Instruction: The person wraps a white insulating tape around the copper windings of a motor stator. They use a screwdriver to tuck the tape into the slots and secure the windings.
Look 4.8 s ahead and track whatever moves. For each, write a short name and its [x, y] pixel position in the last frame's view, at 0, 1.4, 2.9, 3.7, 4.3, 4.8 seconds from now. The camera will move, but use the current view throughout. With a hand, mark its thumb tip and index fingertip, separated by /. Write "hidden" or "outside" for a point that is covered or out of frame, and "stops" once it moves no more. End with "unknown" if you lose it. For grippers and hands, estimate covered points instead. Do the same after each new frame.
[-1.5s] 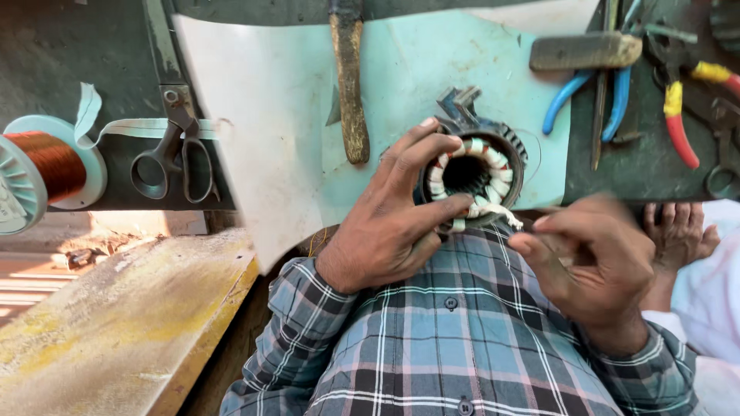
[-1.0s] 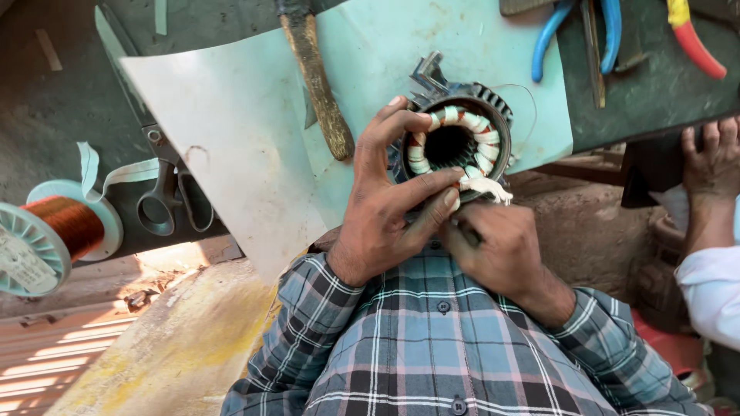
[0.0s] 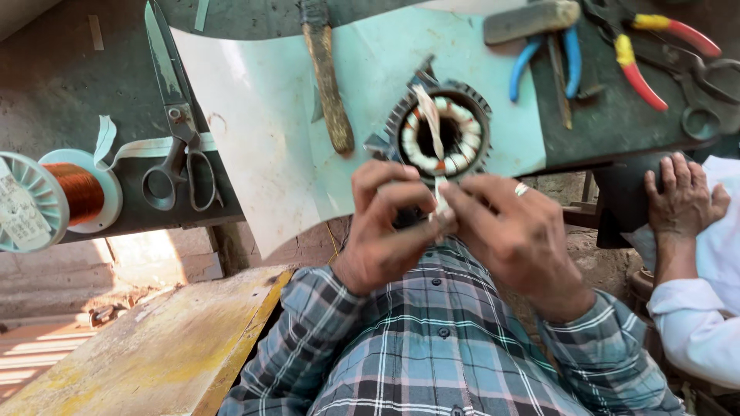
motor stator with copper windings: [439, 129] [424, 124] [471, 131] [461, 134] [451, 133] [448, 128]
white insulating tape strip: [442, 202] [435, 214] [532, 184] [598, 95] [576, 108] [523, 108]
left hand: [445, 227]/[449, 217] [434, 205]/[434, 178] [465, 191]/[484, 175] [478, 191]/[493, 172] [469, 176]/[476, 162] [474, 186]/[477, 171]
right hand: [455, 217]/[451, 187] [439, 223]/[436, 206] [555, 241]/[587, 236] [543, 168]/[532, 146] [611, 168]/[608, 149] [527, 147]/[543, 133]

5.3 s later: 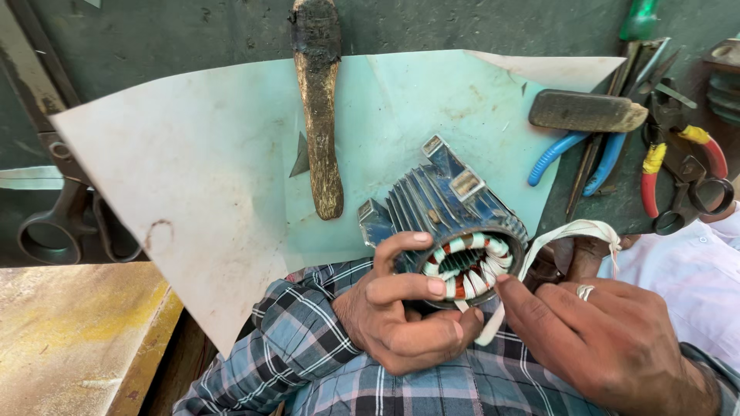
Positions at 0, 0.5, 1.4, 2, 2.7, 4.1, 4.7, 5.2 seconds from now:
motor stator with copper windings: [453, 231] [448, 226] [462, 239] [488, 266] [491, 272] [474, 239] stops
white insulating tape strip: [543, 240] [544, 222] [488, 304] [519, 298] [542, 274] [495, 306] [475, 258] [476, 255]
left hand: [478, 313]/[470, 336] [466, 301]/[467, 325] [482, 311]/[480, 302] [491, 305]/[485, 297] [492, 310]/[486, 300] [498, 274]/[483, 266] [492, 275]/[468, 266] [459, 269]/[454, 264]
right hand: [521, 309]/[503, 280] [547, 326]/[509, 282] [502, 293]/[480, 280] [500, 325]/[503, 328] [647, 299]/[645, 265] [482, 298]/[484, 265] [470, 286]/[477, 262] [471, 284]/[481, 262]

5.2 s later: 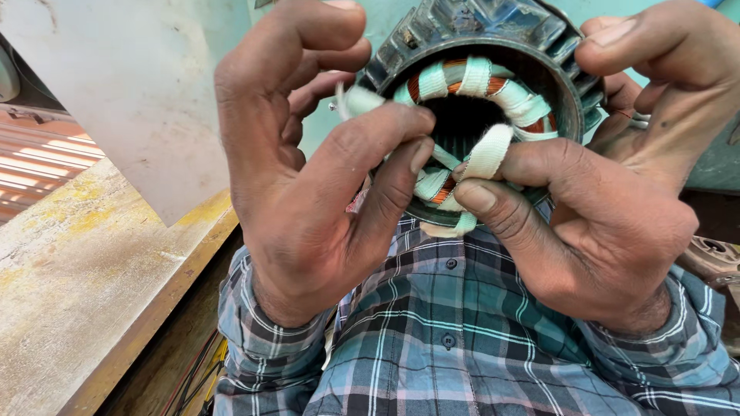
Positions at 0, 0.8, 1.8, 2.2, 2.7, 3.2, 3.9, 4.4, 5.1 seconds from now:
motor stator with copper windings: [476, 104] [486, 116] [491, 118] [498, 123] [507, 107] [508, 112] [522, 119] [501, 135] [493, 126]
white insulating tape strip: [486, 156] [499, 158] [510, 155] [484, 176] [481, 183] [487, 174] [497, 179] [502, 172] [486, 172]
left hand: [429, 152]/[412, 133] [409, 204]/[421, 152] [501, 220]/[474, 185] [476, 215]/[475, 195] [475, 215]/[477, 201] [478, 216]/[476, 201] [483, 218]/[483, 209] [499, 200]/[483, 181] [477, 202]/[469, 183]
right hand: [465, 203]/[493, 170] [474, 203]/[503, 170] [490, 195]/[511, 165] [586, 152]/[595, 142] [488, 192]/[499, 154] [509, 177]/[541, 145] [475, 174]/[541, 149] [504, 212]/[517, 194] [503, 220]/[498, 189]

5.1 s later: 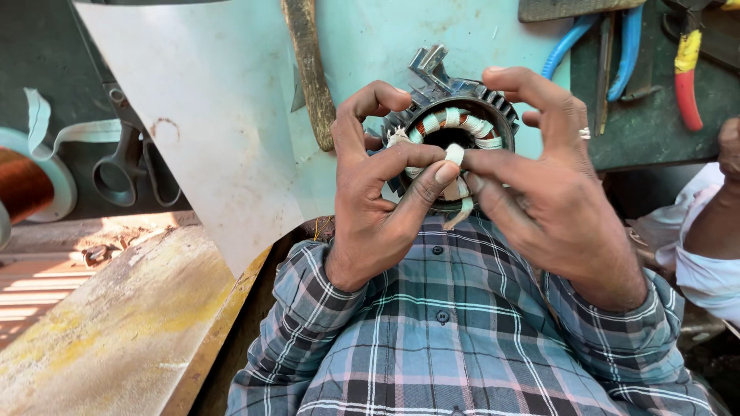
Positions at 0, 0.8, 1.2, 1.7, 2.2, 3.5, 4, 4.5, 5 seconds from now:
motor stator with copper windings: [451, 133] [453, 138] [450, 141] [446, 126] [445, 138] [413, 152] [429, 167] [435, 167] [435, 167]
white insulating tape strip: [454, 158] [463, 185] [456, 164] [448, 143] [454, 203] [538, 338] [465, 343] [427, 282] [404, 289]
left hand: [454, 173]/[447, 166] [441, 204]/[444, 186] [434, 209]/[440, 181] [441, 198]/[449, 170] [431, 194]/[440, 166] [427, 229]/[448, 218] [470, 263]/[458, 261] [456, 330]/[412, 318] outside/[414, 369]
right hand: [472, 186]/[464, 168] [447, 220]/[466, 208] [441, 193]/[460, 177] [439, 157]/[463, 139] [443, 235]/[461, 229] [547, 407]/[560, 384] outside/[518, 401] [453, 262]/[460, 234] [454, 229]/[439, 226]

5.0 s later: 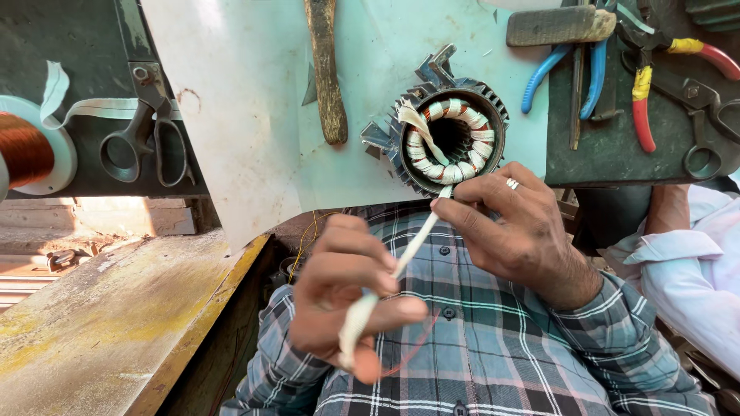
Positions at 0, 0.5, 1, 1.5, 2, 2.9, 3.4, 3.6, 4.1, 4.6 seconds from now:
motor stator with copper windings: [446, 134] [446, 134] [446, 134] [446, 134] [446, 134] [453, 112] [451, 113] [451, 114] [468, 100] [460, 87]
white insulating tape strip: [412, 248] [377, 243] [396, 289] [412, 301] [424, 243] [434, 202] [434, 200] [432, 199] [443, 190] [430, 184]
left hand: [378, 386]/[422, 310] [327, 270]/[310, 243] [345, 383]/[334, 365] outside [284, 308]/[274, 245] [450, 150]/[450, 106] [458, 155]/[452, 95] [450, 157]/[453, 98] [464, 146]/[463, 124] [457, 134]/[451, 122]
right hand: [452, 209]/[440, 203] [455, 234]/[446, 220] [464, 239]/[453, 223] [455, 211]/[440, 201] [445, 244]/[434, 229] [423, 223]/[425, 216] [416, 229]/[422, 219] [420, 225]/[423, 217] [442, 216]/[439, 206] [443, 184]/[438, 180]

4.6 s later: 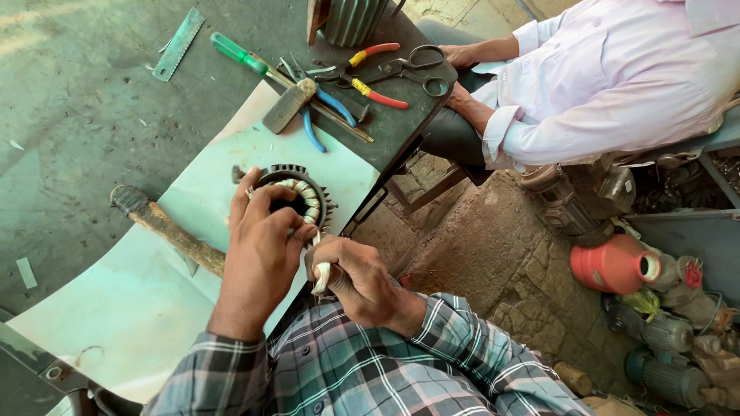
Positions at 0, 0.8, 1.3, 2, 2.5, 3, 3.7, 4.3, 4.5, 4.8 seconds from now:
motor stator with copper windings: [289, 203] [281, 214] [294, 241] [294, 241] [294, 241] [262, 246] [282, 237] [279, 251] [289, 251] [286, 256]
white insulating tape strip: [320, 273] [319, 276] [328, 274] [321, 283] [337, 276] [322, 278] [322, 278] hidden hidden hidden
green-handled screwdriver: [257, 65] [257, 65] [257, 65] [257, 65] [257, 65] [257, 65] [257, 65] [234, 65] [190, 16] outside
left hand: [311, 229]/[301, 226] [298, 260]/[283, 240] [326, 291]/[324, 281] [334, 289]/[331, 293] [312, 335]/[315, 301] [243, 284]/[229, 269] [290, 252]/[280, 253] [274, 264]/[276, 244] [281, 268]/[282, 254] [287, 259]/[281, 254]
right hand: [321, 268]/[318, 268] [325, 322]/[307, 312] [340, 308]/[334, 302] [388, 240]/[374, 229] [334, 215]/[317, 197] [287, 249]/[286, 235] [313, 152]/[324, 150] [274, 94]/[277, 89] [226, 50]/[232, 40] outside

